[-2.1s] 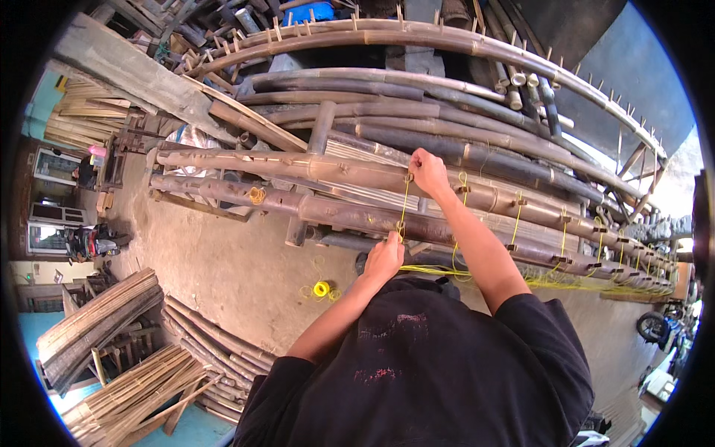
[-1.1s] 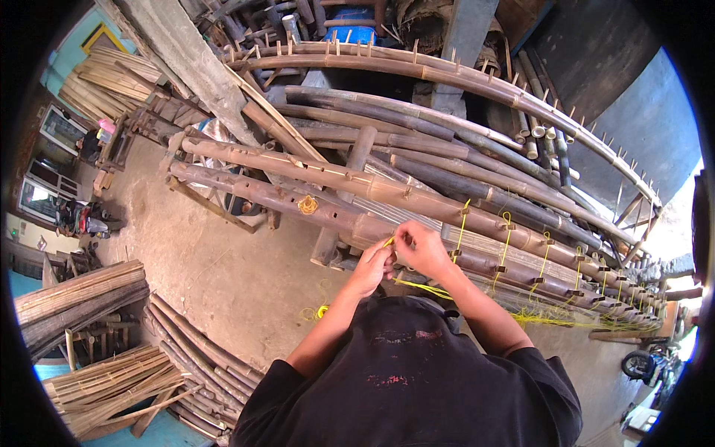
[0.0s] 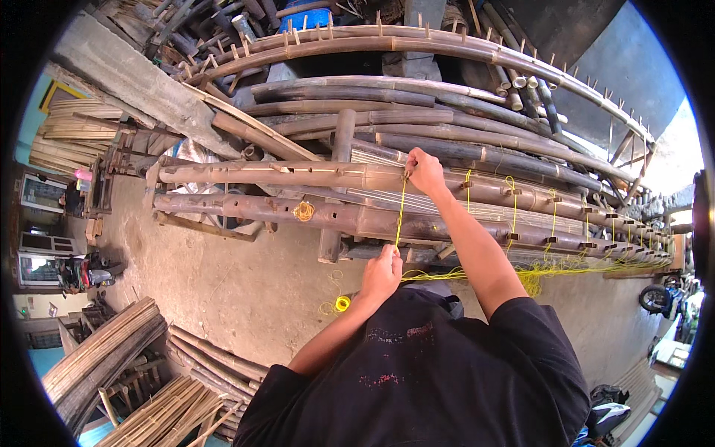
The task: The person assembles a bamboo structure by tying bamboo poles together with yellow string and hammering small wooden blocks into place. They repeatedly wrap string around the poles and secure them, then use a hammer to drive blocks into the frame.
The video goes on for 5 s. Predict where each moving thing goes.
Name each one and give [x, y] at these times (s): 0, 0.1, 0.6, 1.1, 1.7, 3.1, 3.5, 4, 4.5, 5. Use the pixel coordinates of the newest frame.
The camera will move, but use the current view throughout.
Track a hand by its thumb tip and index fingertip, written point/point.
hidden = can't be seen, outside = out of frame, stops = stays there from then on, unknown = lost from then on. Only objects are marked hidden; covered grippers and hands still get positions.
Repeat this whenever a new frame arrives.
yellow string: [401, 212] [400, 208] [400, 201] [393, 252] [363, 222] [365, 195] stops
left hand: [395, 254]/[395, 251] [394, 252]/[392, 250] [387, 240]/[389, 238] [373, 235]/[377, 235] [364, 246]/[371, 244] [284, 166]/[284, 153] [289, 167]/[291, 159] [283, 164]/[285, 156] [279, 169]/[280, 160] [286, 169]/[288, 160]
right hand: [410, 163]/[412, 158] [409, 162]/[410, 156] [415, 156]/[416, 152] [386, 240]/[380, 233] [363, 198]/[363, 194] [367, 157]/[369, 155] stops

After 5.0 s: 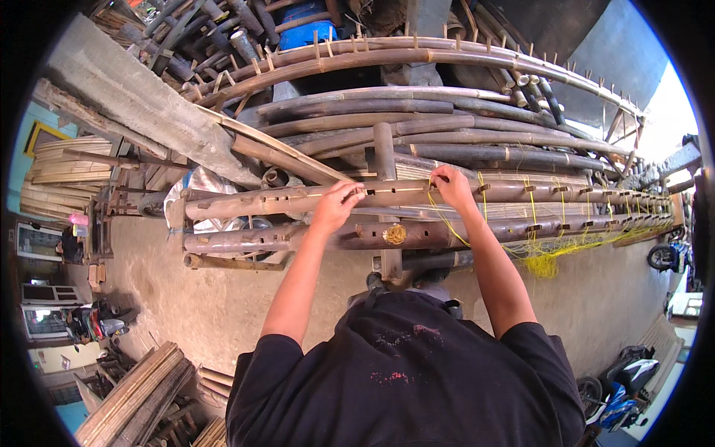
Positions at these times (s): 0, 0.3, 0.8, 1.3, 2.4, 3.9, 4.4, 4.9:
thin bamboo measuring strip: [391, 190] [389, 190] [355, 195] [359, 194] [348, 194] [253, 177] stops
left hand: [361, 197]/[360, 186] [366, 197]/[362, 184] [310, 196]/[304, 186] [309, 194]/[307, 187] [242, 213]/[239, 208] [273, 230]/[272, 222] [289, 233]/[291, 218] [287, 227]/[284, 214]
right hand: [433, 177]/[433, 174] [436, 176]/[436, 173] [439, 175]/[437, 173] [439, 174]/[438, 172] [433, 179]/[429, 172] [281, 245]/[289, 239] [274, 228]/[278, 233] [264, 230]/[271, 235]

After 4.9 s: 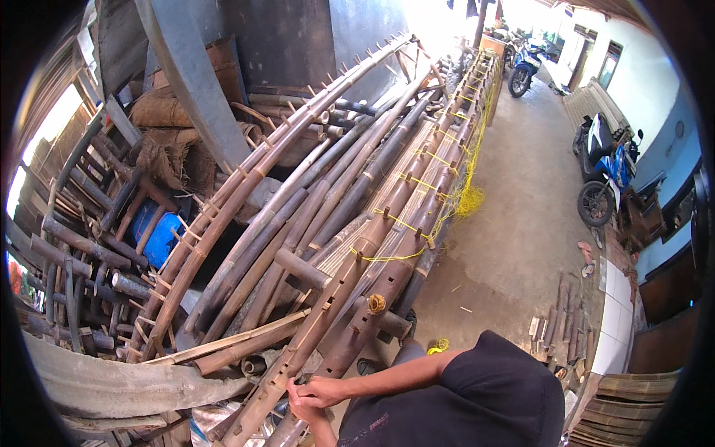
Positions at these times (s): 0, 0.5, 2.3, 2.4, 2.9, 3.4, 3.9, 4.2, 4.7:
small wooden block: hidden hidden hidden hidden hidden [312, 382] [323, 374] [331, 368] [347, 357]
left hand: [306, 384]/[292, 379] [305, 381]/[289, 378] [321, 385]/[307, 379] [317, 386]/[304, 381] [314, 383]/[300, 378] [297, 386]/[311, 378] [296, 379]/[317, 397] [243, 390]/[272, 403] [281, 345]/[307, 369]
right hand: [298, 401]/[304, 399] [293, 391]/[301, 393] [296, 393]/[315, 396] [297, 397]/[318, 397] [297, 394]/[318, 393] [320, 361]/[325, 356] [318, 364]/[327, 358] [315, 362]/[321, 352] [357, 350]/[344, 357]

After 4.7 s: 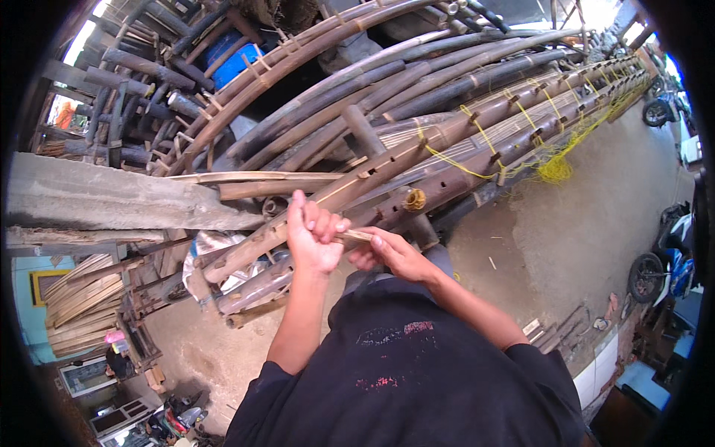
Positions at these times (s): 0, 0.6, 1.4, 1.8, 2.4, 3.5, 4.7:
small wooden block: [355, 236] [443, 196] [429, 184] [421, 184] [424, 192] [434, 186] [438, 177]
machete: hidden hidden hidden hidden hidden [503, 228] [483, 156]
left hand: [296, 190]/[307, 228] [451, 193]/[446, 188] [442, 185]/[436, 182] [434, 191]/[429, 187] [433, 194]/[425, 190] [451, 185]/[442, 180] [447, 185]/[438, 180]
right hand: [370, 235]/[354, 235] [461, 201]/[455, 208] [481, 232]/[475, 237] [497, 211]/[495, 216] [496, 181]/[503, 176] [520, 265]/[522, 260] [495, 221]/[495, 190]

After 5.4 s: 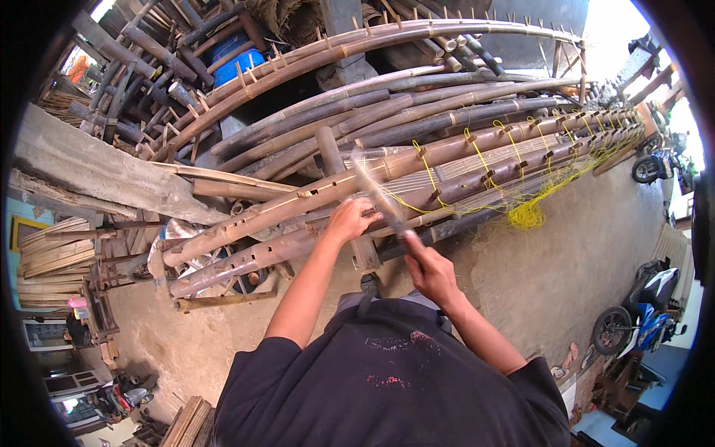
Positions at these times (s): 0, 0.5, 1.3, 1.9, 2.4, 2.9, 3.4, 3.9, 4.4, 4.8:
yellow string: [400, 201] [400, 201] [400, 201] [400, 201] [400, 201] [400, 201] [400, 201] [400, 201] [400, 201] [376, 188]
small wooden block: [371, 209] [373, 211] [355, 218] [370, 212] [372, 210] [374, 208] [376, 207] [370, 213] [376, 215] [355, 159]
machete: [384, 203] [388, 196] [382, 217] [447, 263] [373, 228] [378, 248] [445, 266] hidden hidden hidden
left hand: [379, 217]/[375, 209] [377, 217]/[373, 211] [363, 224]/[357, 204] [372, 221]/[368, 209] [338, 225]/[337, 215] [337, 225]/[336, 213] [377, 220]/[368, 202] [363, 228]/[359, 220] [366, 230]/[358, 206] [358, 167]/[352, 169]
right hand: [410, 260]/[410, 231] [401, 258]/[402, 230] [404, 271]/[404, 245] [455, 299]/[462, 277] [399, 272]/[401, 243] [381, 272]/[390, 244] [444, 293]/[453, 275] [459, 220]/[467, 215] [450, 242]/[452, 242] [393, 207]/[394, 201]

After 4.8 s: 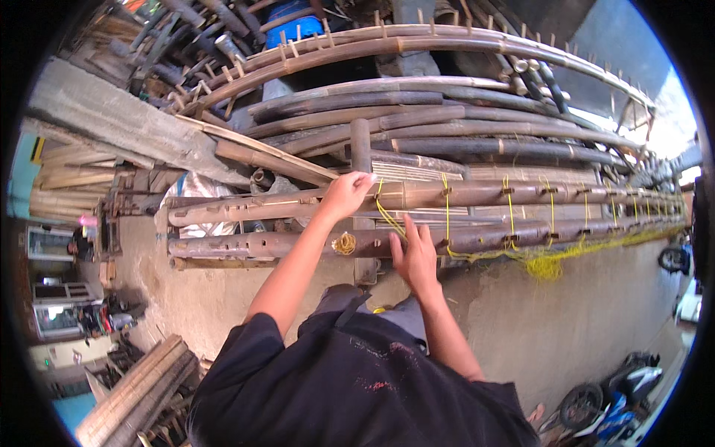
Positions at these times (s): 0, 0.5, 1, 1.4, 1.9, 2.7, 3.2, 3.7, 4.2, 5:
yellow string: [387, 215] [378, 226] [379, 223] [377, 221] [380, 226] [380, 223] [376, 217] [379, 216] [377, 227] [502, 328]
small wooden block: [370, 180] [379, 187] [377, 190] [376, 178] [376, 194] stops
left hand: [374, 186]/[369, 184] [387, 177]/[388, 182] [389, 179]/[387, 182] [389, 163]/[386, 170] [367, 179]/[362, 180] [356, 249]/[354, 226] [341, 259]/[338, 231] [335, 256]/[337, 235] [409, 306]/[427, 292] [411, 273]/[406, 259]
right hand: [397, 240]/[401, 234] [376, 268]/[383, 276] [373, 259]/[380, 269] [363, 275]/[368, 278] [367, 268]/[373, 275] [374, 272]/[375, 272] [372, 268]/[385, 254] [376, 262]/[390, 259] [381, 279]/[389, 266] [572, 359]/[567, 361]

